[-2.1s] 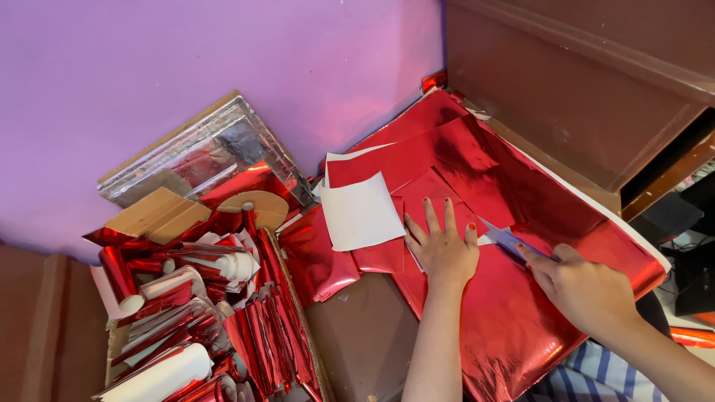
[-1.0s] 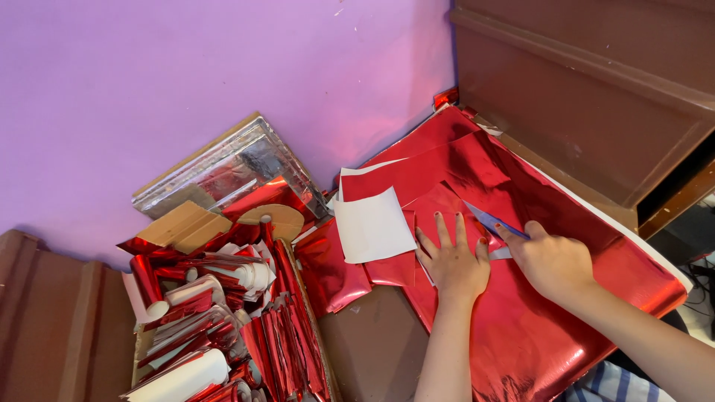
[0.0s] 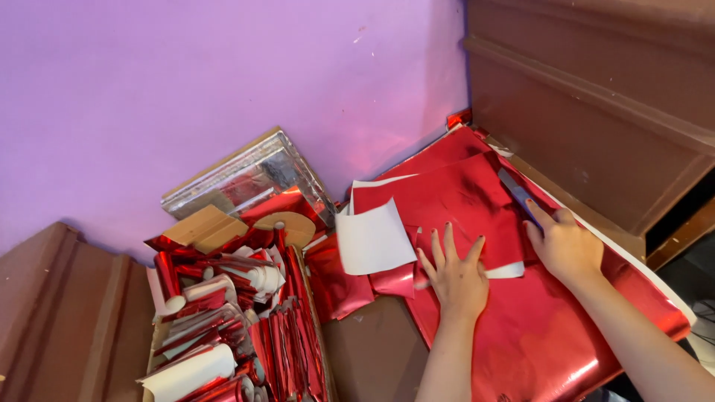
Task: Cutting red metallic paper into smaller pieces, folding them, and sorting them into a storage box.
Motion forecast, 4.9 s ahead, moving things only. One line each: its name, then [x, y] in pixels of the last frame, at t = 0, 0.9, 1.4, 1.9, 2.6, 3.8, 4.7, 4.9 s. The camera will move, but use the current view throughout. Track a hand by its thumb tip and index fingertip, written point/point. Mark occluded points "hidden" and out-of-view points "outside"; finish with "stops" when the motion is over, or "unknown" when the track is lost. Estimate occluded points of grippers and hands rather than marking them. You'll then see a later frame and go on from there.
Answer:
blue utility knife: [518, 194] [512, 201] [516, 215] [522, 228] [545, 226] [525, 260] stops
long red foil sheet with white backing: [475, 221] [473, 232] [476, 242] [474, 245] [483, 246] [502, 316] [473, 297] [487, 318]
small white-backed paper square: [374, 239] [368, 272] [380, 273] [333, 315] stops
curled red foil piece: hidden [401, 227] [403, 233] [371, 264] stops
left hand: [478, 268]/[481, 239] [467, 268]/[453, 246] [473, 275]/[440, 248] [526, 321]/[496, 264] [499, 283]/[497, 270] [418, 325]/[412, 323] [387, 319]/[342, 304] [405, 330]/[360, 296]
right hand: [533, 226]/[533, 203] [532, 230]/[527, 204] [534, 236]/[527, 211] [537, 246]/[524, 208] [554, 249]/[555, 215] [573, 281]/[584, 276] [542, 277]/[539, 264] [536, 300]/[527, 249]

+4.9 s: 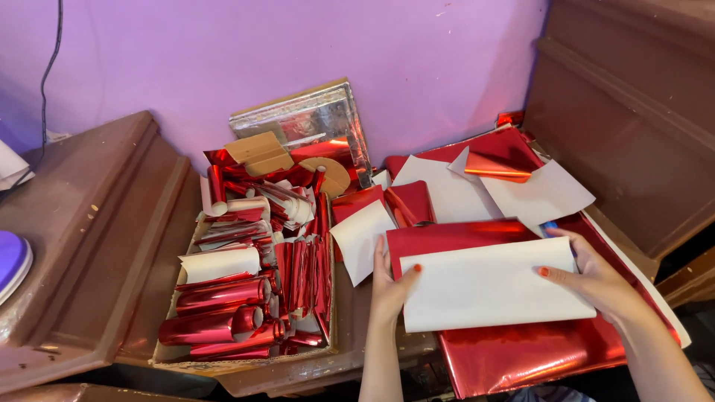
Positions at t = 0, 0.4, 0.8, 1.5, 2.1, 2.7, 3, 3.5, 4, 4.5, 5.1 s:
long red foil sheet with white backing: [492, 279] [500, 293] [508, 301] [515, 320] [518, 328] [525, 333] [529, 335] [532, 329] [536, 330] [531, 330] [535, 339]
left hand: [417, 271]/[383, 237] [420, 269]/[420, 252] [423, 277]/[428, 258] [435, 291]/[438, 275] [434, 292]/[440, 280] [437, 294]/[442, 284] [440, 295]/[446, 285] [435, 294]/[446, 280] [440, 296]/[449, 280] [436, 293]/[447, 284] [436, 296]/[456, 294]
right hand: [540, 273]/[545, 232] [548, 272]/[550, 264] [540, 268]/[538, 259] [547, 267]/[544, 272] [553, 273]/[543, 268] [554, 269]/[545, 263] [560, 275]/[551, 271] [565, 273]/[549, 269] [564, 271]/[550, 267] [564, 276]/[547, 276] [569, 290]/[551, 288]

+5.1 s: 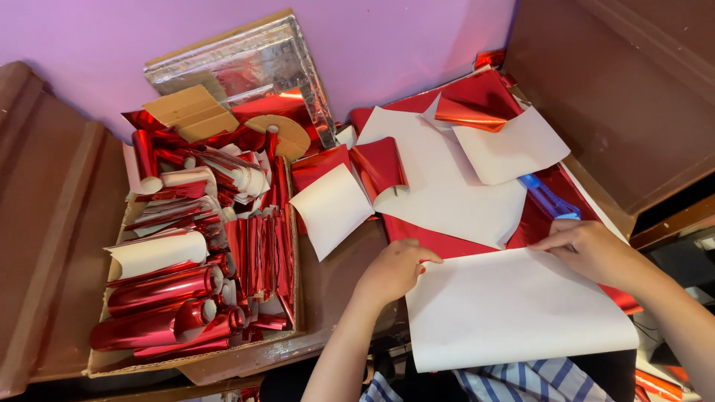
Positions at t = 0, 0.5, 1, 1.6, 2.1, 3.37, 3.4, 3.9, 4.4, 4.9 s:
long red foil sheet with white backing: [517, 308] [523, 301] [523, 301] [518, 302] [520, 297] [510, 275] [507, 267] [489, 240] [484, 234] [481, 238]
left hand: [413, 269]/[435, 266] [427, 261]/[460, 253] [439, 265]/[479, 246] [440, 269]/[475, 251] [461, 270]/[478, 240] [450, 240]/[467, 229] [447, 236]/[463, 226] [428, 217]/[439, 212] [510, 296]/[507, 264] [493, 293]/[505, 272]
right hand: [553, 253]/[534, 251] [559, 242]/[532, 239] [548, 245]/[533, 245] [524, 271]/[503, 269] [551, 362]/[522, 327] [545, 321]/[521, 292] [545, 313]/[518, 284] [558, 311]/[522, 267] [551, 307]/[523, 280] [595, 267]/[573, 236]

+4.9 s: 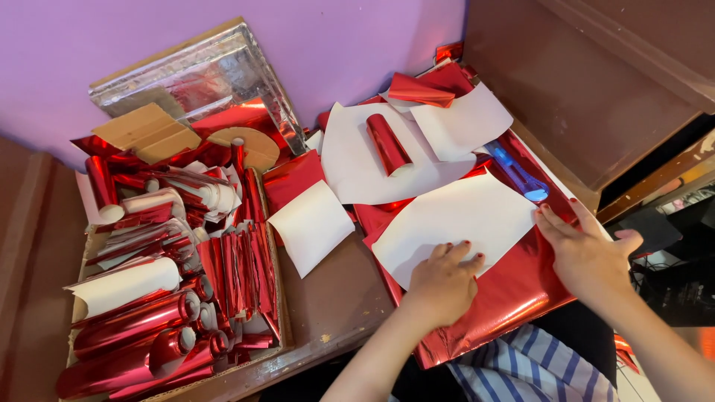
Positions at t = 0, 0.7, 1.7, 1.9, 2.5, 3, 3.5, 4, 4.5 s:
blue utility knife: [515, 171] [515, 171] [528, 286] [518, 297] [517, 296] [509, 304] [510, 310] [505, 269] [527, 297]
long red foil sheet with white backing: [452, 229] [442, 234] [429, 237] [429, 238] [427, 239] [427, 248] [424, 250] [423, 251] [418, 250]
left hand: [469, 282]/[479, 260] [451, 266]/[464, 248] [449, 226]/[440, 201] [451, 227]/[440, 202] [454, 236]/[428, 210] [457, 255]/[434, 221] [457, 257]/[434, 225] [457, 260]/[435, 228] [481, 281]/[473, 263]
right hand: [561, 245]/[539, 216] [518, 276]/[490, 277] [549, 315]/[540, 291] [544, 329]/[531, 304] [547, 332]/[533, 308] [543, 346]/[527, 318] [547, 360]/[534, 335] [537, 310]/[526, 282] [564, 351]/[550, 320]

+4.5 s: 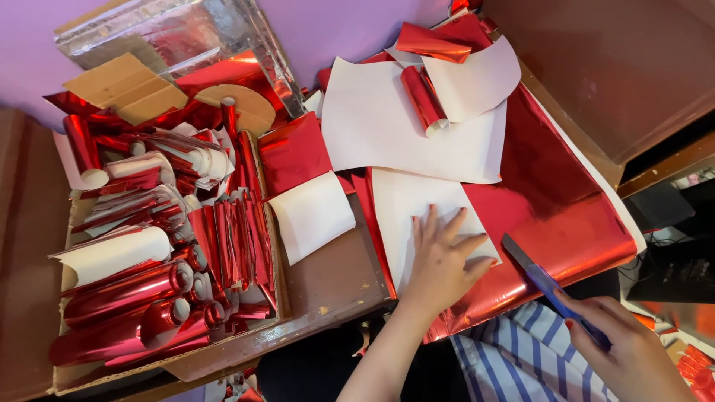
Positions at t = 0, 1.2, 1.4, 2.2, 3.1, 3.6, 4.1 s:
blue utility knife: [547, 285] [537, 280] [534, 280] [509, 245] [512, 279] [499, 259] [504, 271]
long red foil sheet with white backing: [427, 226] [433, 230] [432, 231] [423, 229] [427, 255] [431, 257] [440, 271]
left hand: [494, 261]/[486, 241] [491, 244]/[472, 207] [490, 246]/[466, 207] [480, 235]/[458, 199] [468, 238]/[458, 200] [470, 238]/[455, 200] [458, 242]/[459, 209]
right hand: [574, 334]/[561, 302] [550, 310]/[541, 287] [547, 307]/[538, 284] [520, 266]/[515, 247] [521, 309]/[516, 288] [516, 290]/[517, 270] [519, 304]/[519, 283]

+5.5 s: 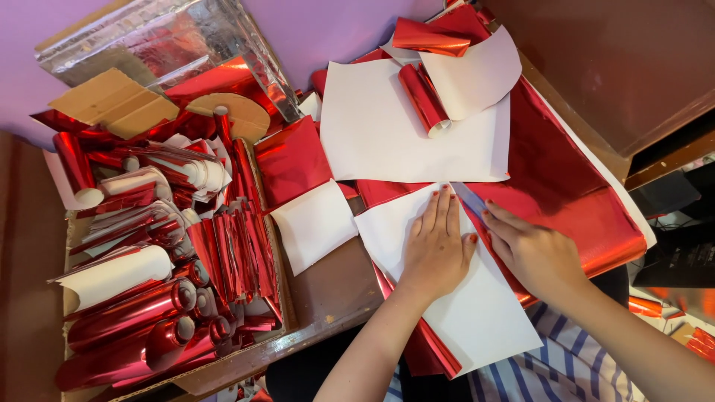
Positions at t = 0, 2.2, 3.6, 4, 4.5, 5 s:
blue utility knife: [477, 208] [505, 218] stops
long red foil sheet with white backing: [445, 277] [460, 274] stops
left hand: [472, 236]/[453, 199] [484, 228]/[479, 195] stops

